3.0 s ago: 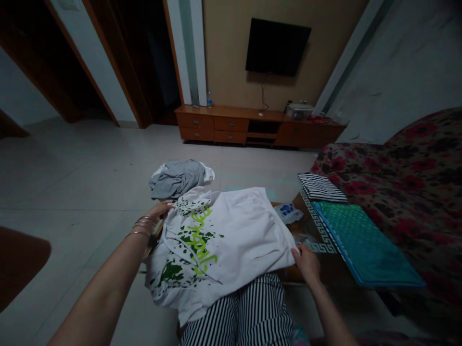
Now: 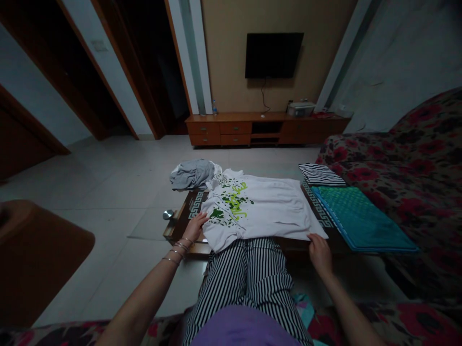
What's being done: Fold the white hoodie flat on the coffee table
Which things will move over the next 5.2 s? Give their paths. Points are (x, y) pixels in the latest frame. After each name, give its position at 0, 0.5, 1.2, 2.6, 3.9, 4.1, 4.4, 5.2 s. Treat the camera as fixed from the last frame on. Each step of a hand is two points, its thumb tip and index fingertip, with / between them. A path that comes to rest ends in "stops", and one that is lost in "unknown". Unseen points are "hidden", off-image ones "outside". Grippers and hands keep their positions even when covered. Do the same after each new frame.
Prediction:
left hand: (201, 225)/(209, 218) (198, 235)/(206, 224) (222, 217)/(228, 215) (241, 202)/(244, 201) (241, 192)/(242, 190) (244, 195)/(247, 189) (210, 199)/(209, 195) (203, 223)/(199, 224)
right hand: (313, 243)/(307, 235) (312, 253)/(307, 241) (310, 250)/(308, 239) (311, 249)/(309, 238) (311, 247)/(309, 237) (311, 247)/(309, 237) (311, 248)/(309, 238) (317, 247)/(311, 239)

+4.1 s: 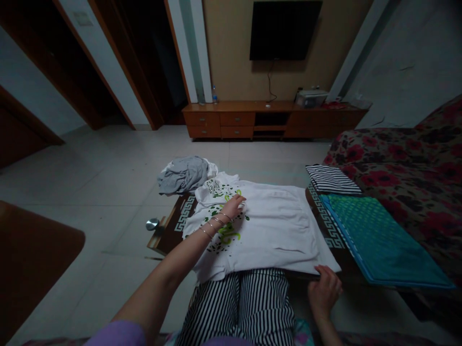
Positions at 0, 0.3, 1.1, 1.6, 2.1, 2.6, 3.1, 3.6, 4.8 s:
white hoodie with green print: (256, 227) (255, 225) (255, 227) (254, 229) (253, 229) (253, 231) (252, 247) (253, 224) (252, 213)
left hand: (239, 208)/(244, 201) (199, 213)/(198, 208) (189, 243)/(185, 242) (194, 276)/(190, 266) (186, 276)/(201, 264) (191, 267)/(203, 262) (177, 291)/(193, 289) (191, 218)/(195, 216) (221, 183)/(221, 184)
right hand: (318, 281)/(317, 268) (318, 282)/(317, 268) (326, 281)/(318, 269) (336, 288)/(325, 273) (327, 286)/(316, 269) (330, 284)/(320, 274) (352, 315)/(341, 307) (339, 238)/(331, 235) (310, 204)/(311, 203)

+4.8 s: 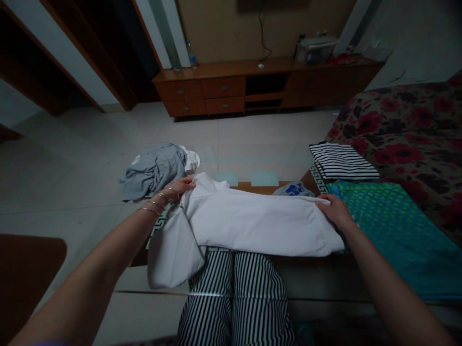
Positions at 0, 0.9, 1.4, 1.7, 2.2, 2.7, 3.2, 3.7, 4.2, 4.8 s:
white hoodie with green print: (242, 221) (239, 223) (237, 225) (238, 225) (237, 227) stops
left hand: (197, 185)/(199, 185) (199, 192)/(197, 190) (188, 195)/(191, 193) (190, 195)/(192, 194) (185, 199)/(188, 199) (194, 194)/(198, 191) (208, 205)/(209, 206) (220, 208)/(218, 210) (217, 196)/(217, 200) (193, 188)/(193, 188)
right hand: (316, 202)/(317, 199) (244, 188)/(244, 189) (224, 189)/(224, 189) (225, 196)/(223, 191) (225, 200)/(224, 199) (226, 200)/(219, 196) (226, 204)/(221, 205) (228, 203)/(223, 202) (222, 203)/(218, 196) (223, 191)/(221, 188)

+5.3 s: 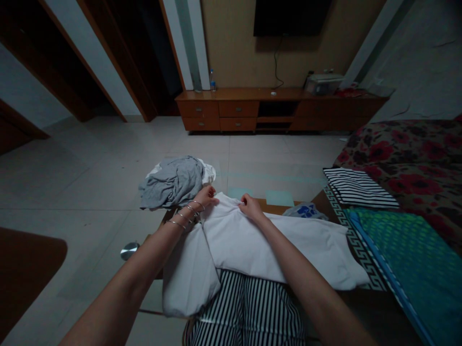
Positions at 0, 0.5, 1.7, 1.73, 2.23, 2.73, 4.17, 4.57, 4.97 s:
white hoodie with green print: (252, 245) (252, 245) (250, 243) (250, 243) (254, 242) (250, 254) (240, 295) (241, 280) (232, 276)
left hand: (218, 200)/(215, 195) (219, 196)/(217, 195) (198, 205)/(196, 209) (195, 205)/(193, 209) (180, 277)/(179, 268) (174, 264)/(176, 247) (68, 258)/(72, 237) unknown
right hand: (241, 205)/(239, 202) (239, 205)/(236, 202) (240, 202)/(240, 196) (242, 204)/(242, 196) (375, 297)/(383, 294) (366, 282)/(366, 272) (263, 288)/(261, 276) (251, 255)/(248, 251) (199, 232)/(196, 233)

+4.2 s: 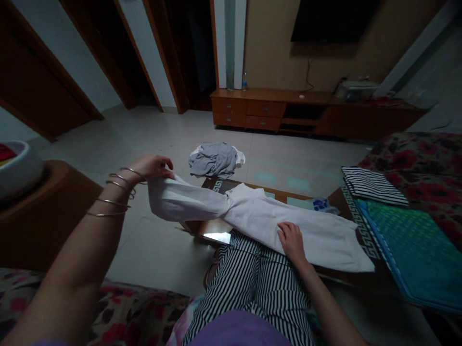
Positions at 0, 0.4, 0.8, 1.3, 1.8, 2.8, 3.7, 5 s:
white hoodie with green print: (267, 223) (264, 223) (258, 219) (252, 216) (252, 217) (259, 214) (255, 210) (264, 210)
right hand: (280, 231)/(278, 226) (274, 207)/(271, 206) (236, 190)/(232, 191) (245, 186)/(243, 187) unknown

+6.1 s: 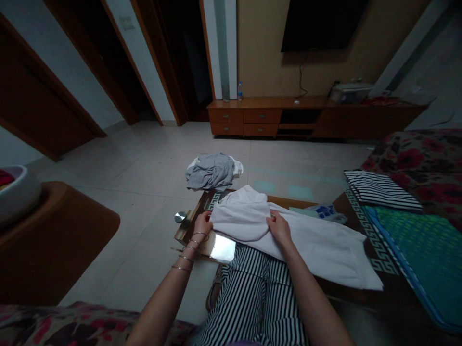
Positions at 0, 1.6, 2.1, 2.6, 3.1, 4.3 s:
left hand: (209, 222)/(212, 212) (220, 199)/(223, 194) (230, 212)/(229, 204) (240, 208)/(242, 205) (240, 216)/(245, 206) (237, 217)/(246, 211)
right hand: (270, 217)/(270, 211) (268, 199)/(267, 195) (253, 214)/(256, 204) (255, 191)/(258, 188) unknown

